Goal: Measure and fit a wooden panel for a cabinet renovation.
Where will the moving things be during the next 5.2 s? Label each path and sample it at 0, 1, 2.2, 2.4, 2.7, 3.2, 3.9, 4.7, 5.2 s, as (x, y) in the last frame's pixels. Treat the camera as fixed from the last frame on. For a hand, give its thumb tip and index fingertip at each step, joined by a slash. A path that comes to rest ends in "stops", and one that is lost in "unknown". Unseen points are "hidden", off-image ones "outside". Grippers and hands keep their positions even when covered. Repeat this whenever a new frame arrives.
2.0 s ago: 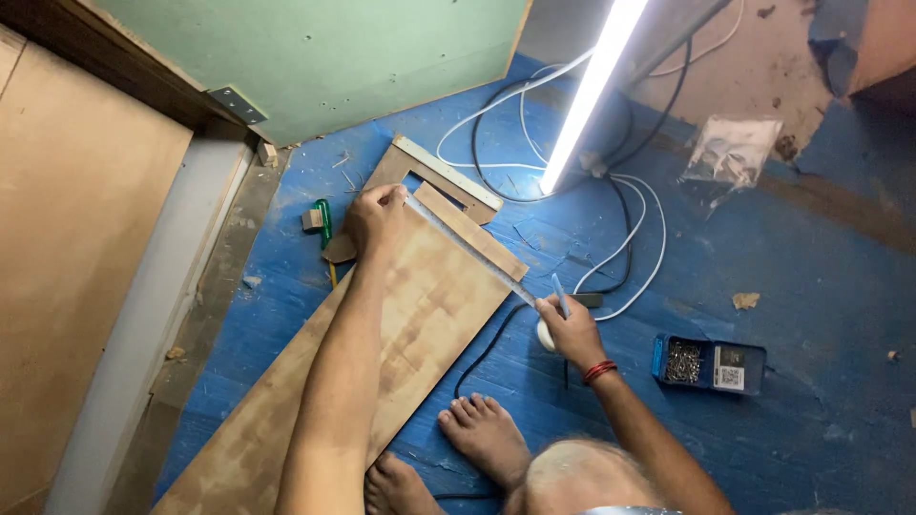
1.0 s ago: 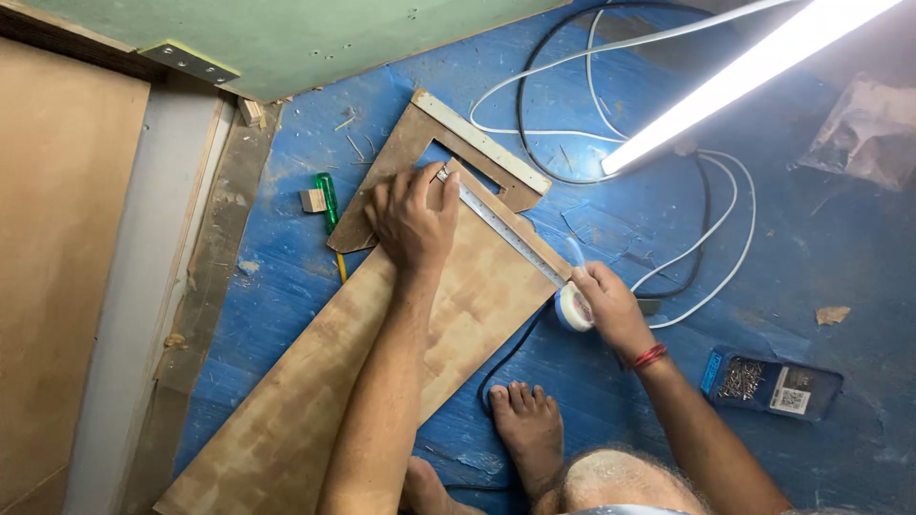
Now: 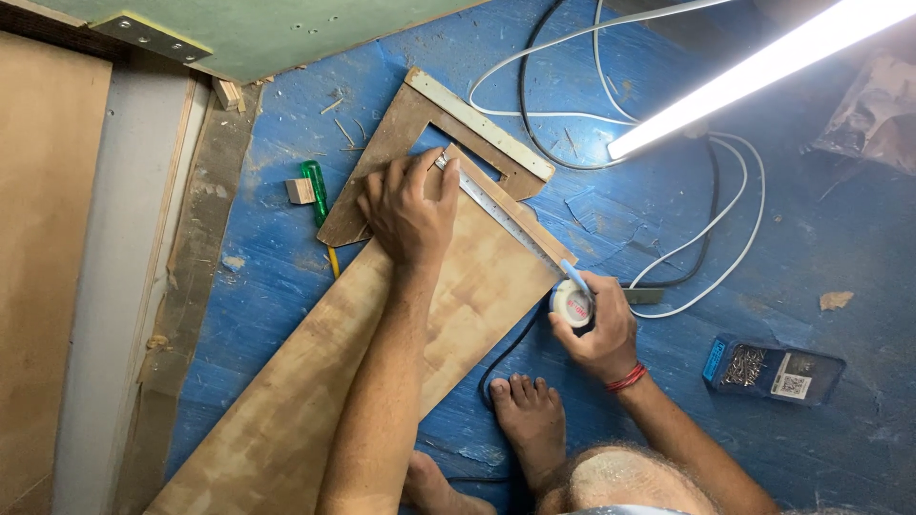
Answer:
blue and white tape measure: (574, 302) (604, 286) (594, 282) (595, 281) (599, 271) (601, 271) (601, 270) (591, 252) (589, 259)
light blue pen: (577, 279) (587, 232) (539, 233) (540, 233) (540, 231) (540, 229) (544, 228) (610, 265) (598, 268)
right hand: (553, 312)/(583, 277) (568, 223)/(537, 222) (507, 208)/(504, 202) (510, 207)/(506, 201) (511, 206)/(507, 202) (511, 207)/(508, 203) (512, 204)/(509, 201) (577, 256)/(584, 230) (566, 266)/(581, 241)

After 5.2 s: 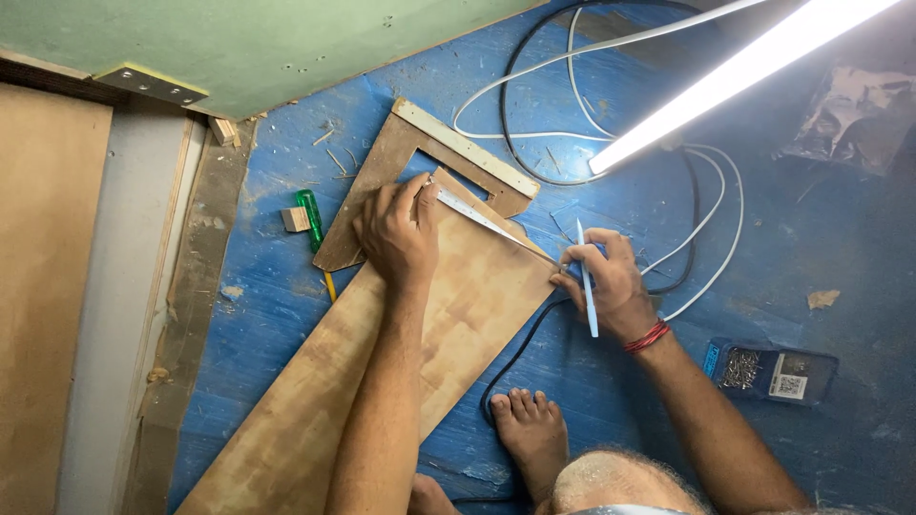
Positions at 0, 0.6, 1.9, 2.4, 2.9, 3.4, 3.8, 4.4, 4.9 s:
blue and white tape measure: (577, 272) (569, 283) (595, 314) outside hidden hidden hidden hidden outside
light blue pen: (587, 280) (580, 290) (590, 309) (676, 441) hidden hidden hidden hidden hidden
left hand: (434, 184)/(422, 174) (436, 181)/(424, 173) (389, 185)/(386, 171) unknown
right hand: (556, 280)/(568, 255) (543, 286)/(560, 268) (577, 298)/(582, 291) unknown

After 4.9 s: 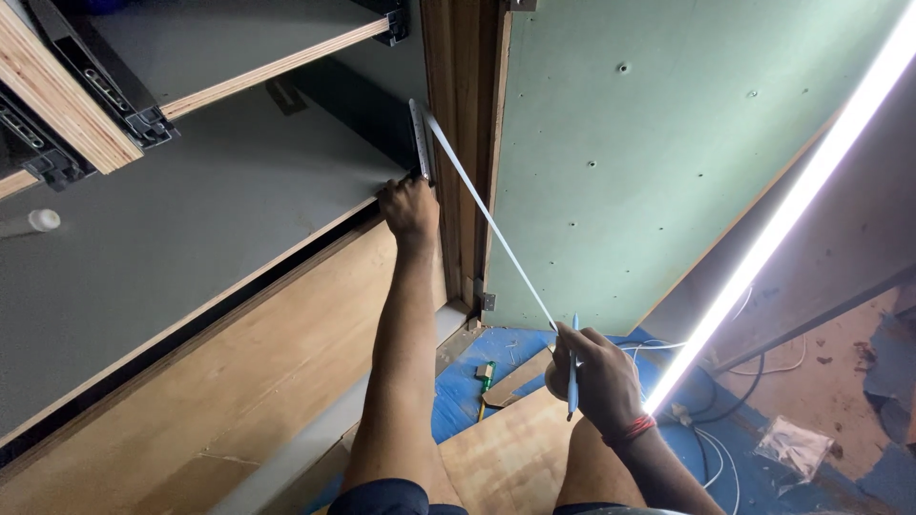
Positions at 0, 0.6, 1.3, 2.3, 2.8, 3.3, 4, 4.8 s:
blue and white tape measure: (560, 378) (564, 400) outside hidden hidden hidden outside outside
light blue pen: (574, 369) (584, 392) outside hidden hidden hidden outside outside
left hand: (421, 190)/(416, 189) (417, 189)/(418, 192) (428, 200)/(421, 194) (472, 385)/(463, 386) (474, 414)/(469, 404) (516, 493)/(530, 470) outside outside
right hand: (557, 359)/(554, 328) (569, 382)/(564, 347) (689, 513)/outside unknown

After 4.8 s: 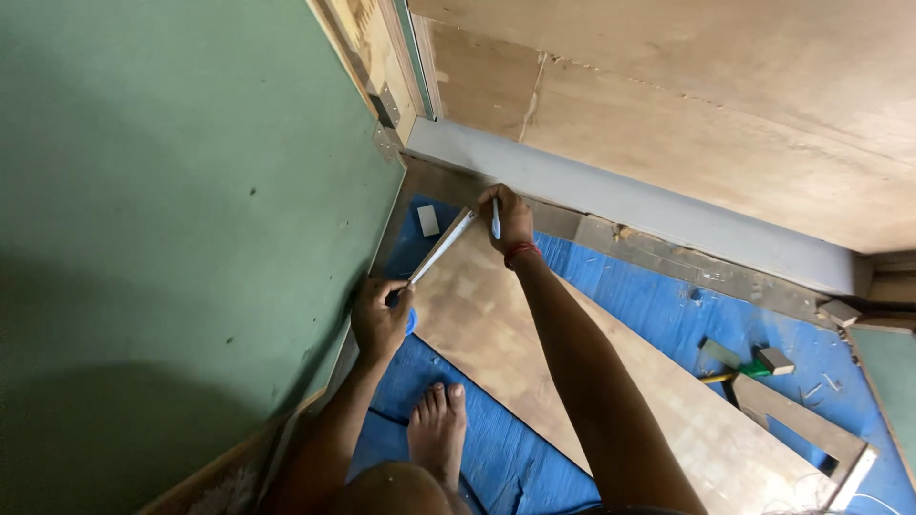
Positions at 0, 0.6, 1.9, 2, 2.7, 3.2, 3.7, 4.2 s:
blue and white tape measure: (405, 318) (403, 299) (403, 296) stops
light blue pen: (495, 217) (492, 214) (489, 215) (490, 215) (489, 212) (490, 212) (499, 215) (489, 351)
left hand: (414, 290)/(409, 290) (406, 277)/(399, 277) stops
right hand: (484, 203)/(485, 200) (469, 200)/(476, 193) (461, 222)/(464, 217) (461, 222)/(464, 217) (460, 219)/(462, 214) (462, 219)/(463, 214) (471, 225)/(471, 221) (465, 333)/(460, 333)

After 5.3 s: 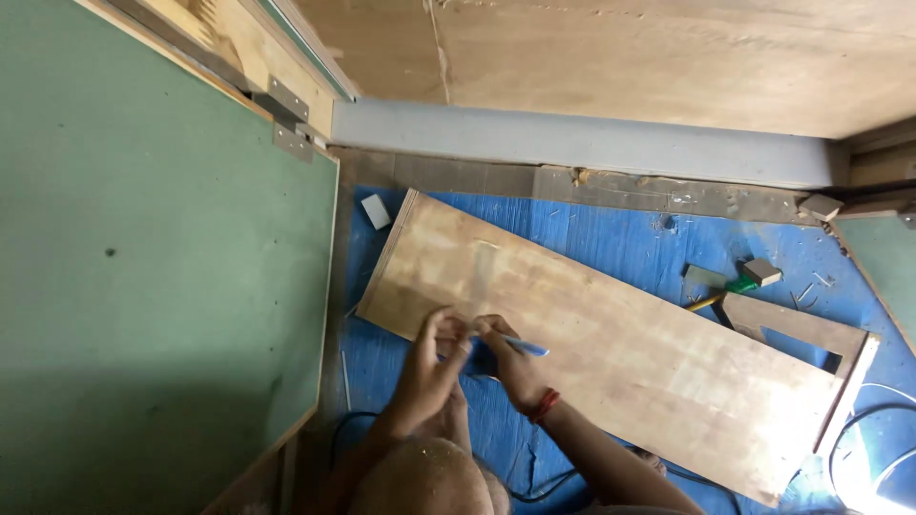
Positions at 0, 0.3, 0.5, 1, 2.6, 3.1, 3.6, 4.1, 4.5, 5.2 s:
long plywood panel: (594, 343) (594, 343) (594, 343) (594, 343) hidden (564, 440) (562, 466) (532, 412) (572, 400) (613, 381)
blue and white tape measure: (469, 352) (585, 390) (746, 452) hidden hidden hidden hidden hidden hidden hidden
light blue pen: (515, 343) (610, 352) (754, 514) hidden hidden hidden hidden hidden hidden hidden
wooden try square: (816, 346) (816, 346) (816, 346) (816, 346) (894, 425) outside outside stops
green-handled screwdriver with yellow shaft: (708, 300) (708, 300) (708, 300) (708, 300) (708, 300) (708, 300) (708, 300) (708, 300) (708, 300) (782, 260)
flat brown wood offcut: hidden hidden hidden hidden (500, 324) (500, 324) (500, 324) (626, 249) (824, 304) (844, 329)
left hand: (463, 337)/(454, 318) (484, 363)/(478, 325) (493, 325)/(494, 298) (534, 199)/(539, 172) unknown
right hand: (485, 328)/(473, 325) (583, 348)/(579, 349) (708, 475)/(737, 476) outside (880, 439)/(875, 417) outside (589, 349)/(560, 320) (626, 299)/(616, 251) (771, 331)/(830, 285) (822, 304)/(809, 283)

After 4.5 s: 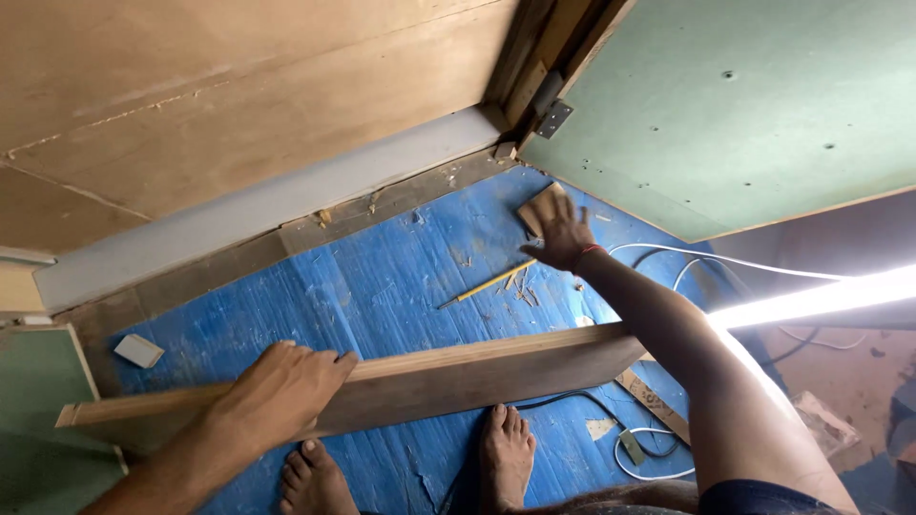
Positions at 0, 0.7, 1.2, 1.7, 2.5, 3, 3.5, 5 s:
long plywood panel: (372, 393) (419, 357) (404, 359) stops
green-handled screwdriver with yellow shaft: (508, 273) (480, 202) (484, 257) (476, 276) (485, 301) (588, 349) (501, 164) (412, 292)
small white rectangular block: (139, 351) (139, 351) (130, 346) (120, 341) (581, 376) (547, 263) (517, 158) (590, 290)
left hand: (319, 387)/(347, 350) (345, 333)/(348, 292) (202, 321)/(181, 299) (165, 331)/(150, 309) (370, 330)/(374, 285) (325, 341)/(328, 287) (326, 343)/(329, 286) (311, 248)/(345, 245)
right hand: (526, 247)/(535, 194) (521, 211)/(509, 201) (514, 263)/(518, 261) (504, 295)/(498, 282) (512, 291)/(516, 282) (590, 339)/(577, 325) (516, 174)/(500, 161) (460, 311)/(444, 309)

